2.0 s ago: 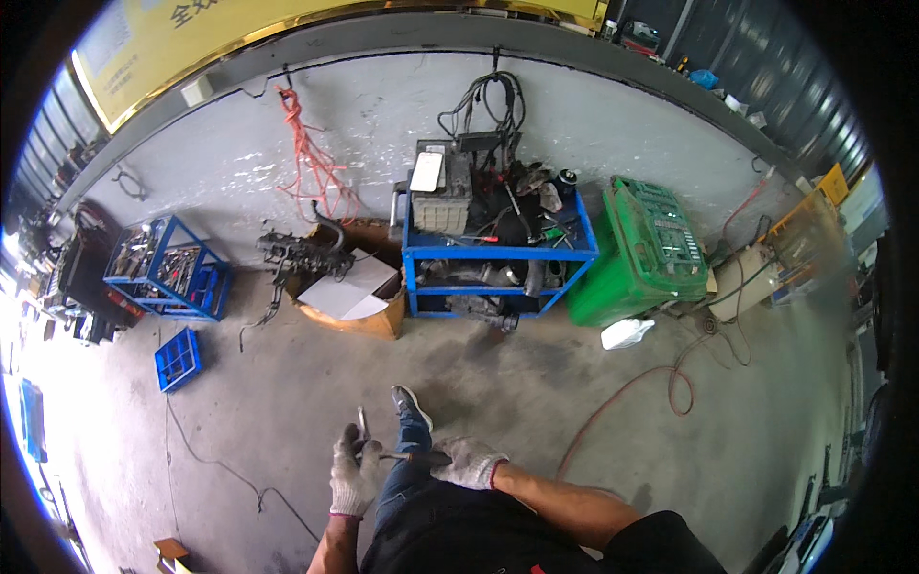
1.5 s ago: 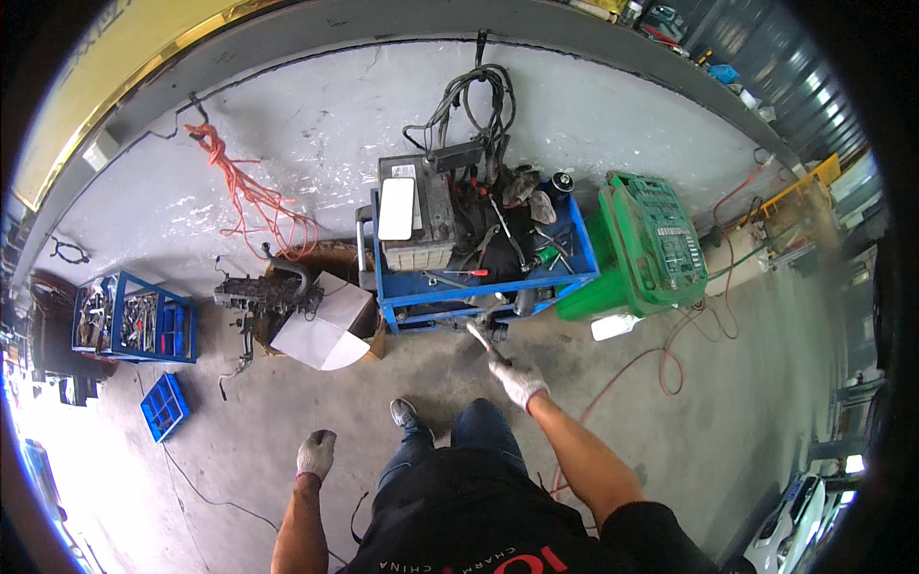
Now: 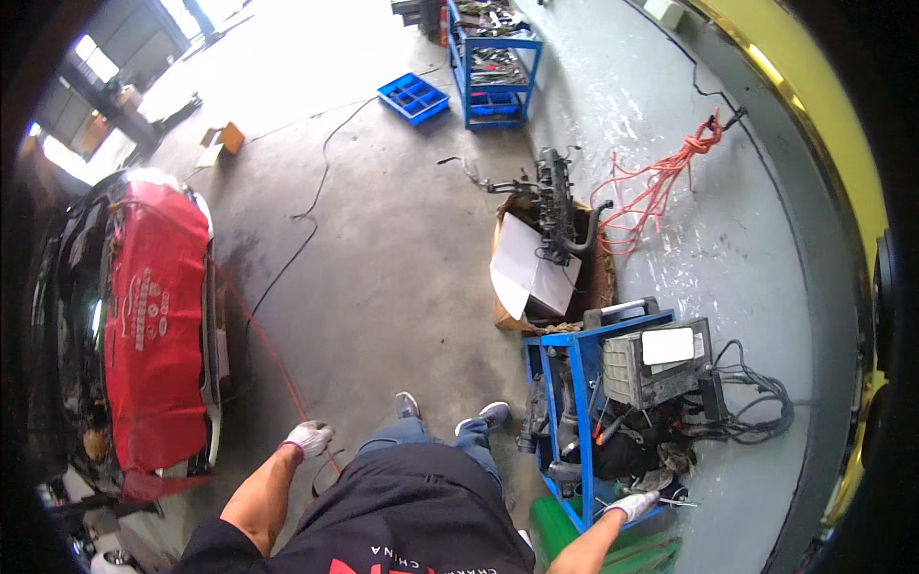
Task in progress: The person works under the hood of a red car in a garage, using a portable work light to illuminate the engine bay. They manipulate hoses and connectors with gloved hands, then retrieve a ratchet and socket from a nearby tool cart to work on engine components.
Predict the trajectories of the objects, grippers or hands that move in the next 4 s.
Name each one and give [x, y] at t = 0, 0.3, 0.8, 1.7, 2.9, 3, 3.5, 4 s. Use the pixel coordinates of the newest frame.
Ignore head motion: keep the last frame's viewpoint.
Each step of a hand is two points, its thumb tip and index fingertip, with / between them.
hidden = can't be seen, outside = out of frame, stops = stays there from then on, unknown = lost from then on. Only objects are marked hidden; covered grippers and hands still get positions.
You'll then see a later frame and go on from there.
green air ratchet with black-grip extension: [632, 491] [644, 491] [636, 507] [680, 460] [344, 347] [354, 351] [353, 415] [238, 377]
left hand: [332, 433]/[329, 435] [317, 394]/[317, 399] [334, 385]/[332, 392] [446, 323]/[435, 328] [267, 241]/[271, 244] [277, 251]/[279, 256] [264, 279]/[279, 285] [193, 360]/[198, 354]
right hand: [661, 489]/[656, 495] [687, 497]/[680, 485] [687, 516]/[685, 500] [727, 476]/[719, 457] [326, 356]/[324, 341] [335, 356]/[333, 340] [386, 351]/[364, 368] [259, 382]/[258, 373]

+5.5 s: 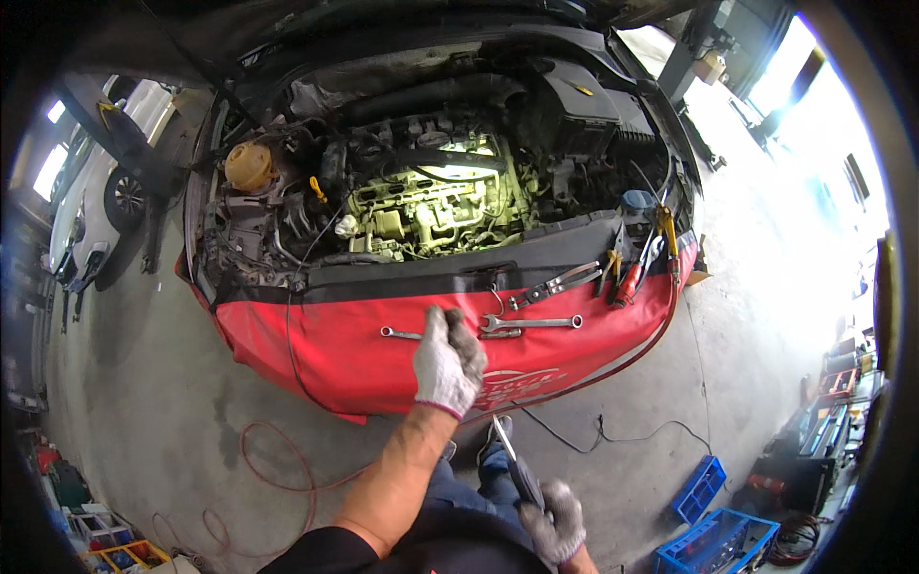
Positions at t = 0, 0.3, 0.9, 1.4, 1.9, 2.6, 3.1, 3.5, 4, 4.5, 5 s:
green air ratchet with black-grip extension: [528, 488] [554, 551] outside outside outside outside outside outside outside [475, 426] [439, 330]
red air hose: [574, 387] [574, 387] [574, 387] [574, 387] [574, 387] [574, 387] [574, 387] [574, 387] [574, 387] [574, 387] [645, 356]
small silver socket: hidden hidden hidden hidden hidden outside outside outside [358, 537] [454, 338] [352, 263]
left hand: [439, 309]/[468, 320] [563, 444]/[572, 458] outside outside outside outside outside outside [342, 522]/[367, 529] [479, 431]/[487, 424] [387, 321]/[394, 315]
right hand: [527, 506]/[530, 501] [556, 547]/[554, 535] outside outside outside outside outside outside outside [481, 449]/[485, 423] [671, 280]/[682, 268]

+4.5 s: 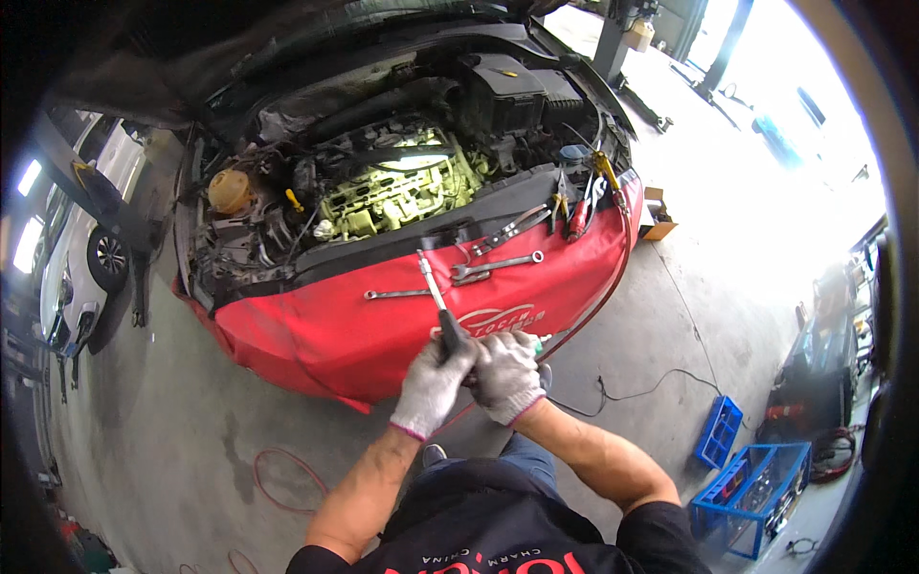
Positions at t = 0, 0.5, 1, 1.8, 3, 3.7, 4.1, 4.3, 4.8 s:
green air ratchet with black-grip extension: [459, 344] [416, 280] [420, 269] [435, 251] [435, 251] [435, 251] [420, 277] [423, 271] [413, 250]
yellow air blow gun: [605, 169] [605, 172] [612, 164] [586, 181] [608, 170] [614, 148] stops
red air hose: [582, 323] [620, 271] [629, 248] [623, 228] [635, 258] [639, 273] [572, 259] [556, 261] [499, 252]
small silver socket: [424, 261] [332, 236] [358, 227] [359, 224] [359, 224] [359, 224] [348, 237] [354, 226] [327, 174]
left hand: [464, 344]/[471, 342] [368, 282]/[374, 277] [396, 259]/[360, 264] [549, 131]/[563, 147] [611, 136]/[594, 144] [535, 186]/[519, 179] [389, 274]/[366, 289] [390, 269]/[369, 282] [371, 237]/[358, 238]
right hand: [471, 369]/[469, 341] [620, 208]/[629, 196] [617, 198]/[618, 194] [616, 226]/[603, 229] [638, 257]/[626, 259] [651, 212]/[626, 224] [531, 231]/[531, 244] [506, 235]/[505, 244] [496, 265]/[491, 256]

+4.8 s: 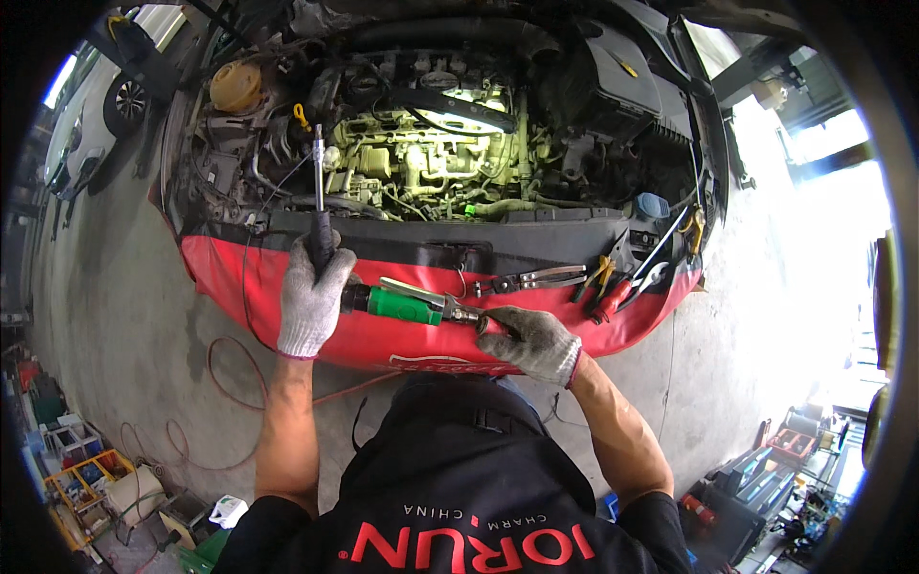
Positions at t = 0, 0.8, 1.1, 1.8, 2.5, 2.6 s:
green air ratchet with black-grip extension: [388, 303] [438, 360] [505, 352] [455, 180] [443, 237] [443, 238]
red air hose: [495, 329] [522, 384] [592, 348] [641, 227] [569, 224] [569, 223]
small silver socket: [319, 139] [390, 171] [434, 205] hidden hidden hidden
left hand: [346, 254]/[333, 244] [402, 298]/[392, 288] [445, 288]/[447, 308] [426, 176]/[433, 202] [431, 231]/[413, 242] [432, 231]/[413, 243]
right hand: [484, 345]/[486, 319] [505, 405]/[505, 382] [579, 363]/[581, 333] [533, 172]/[531, 160] [469, 225]/[467, 225] [466, 226]/[466, 227]

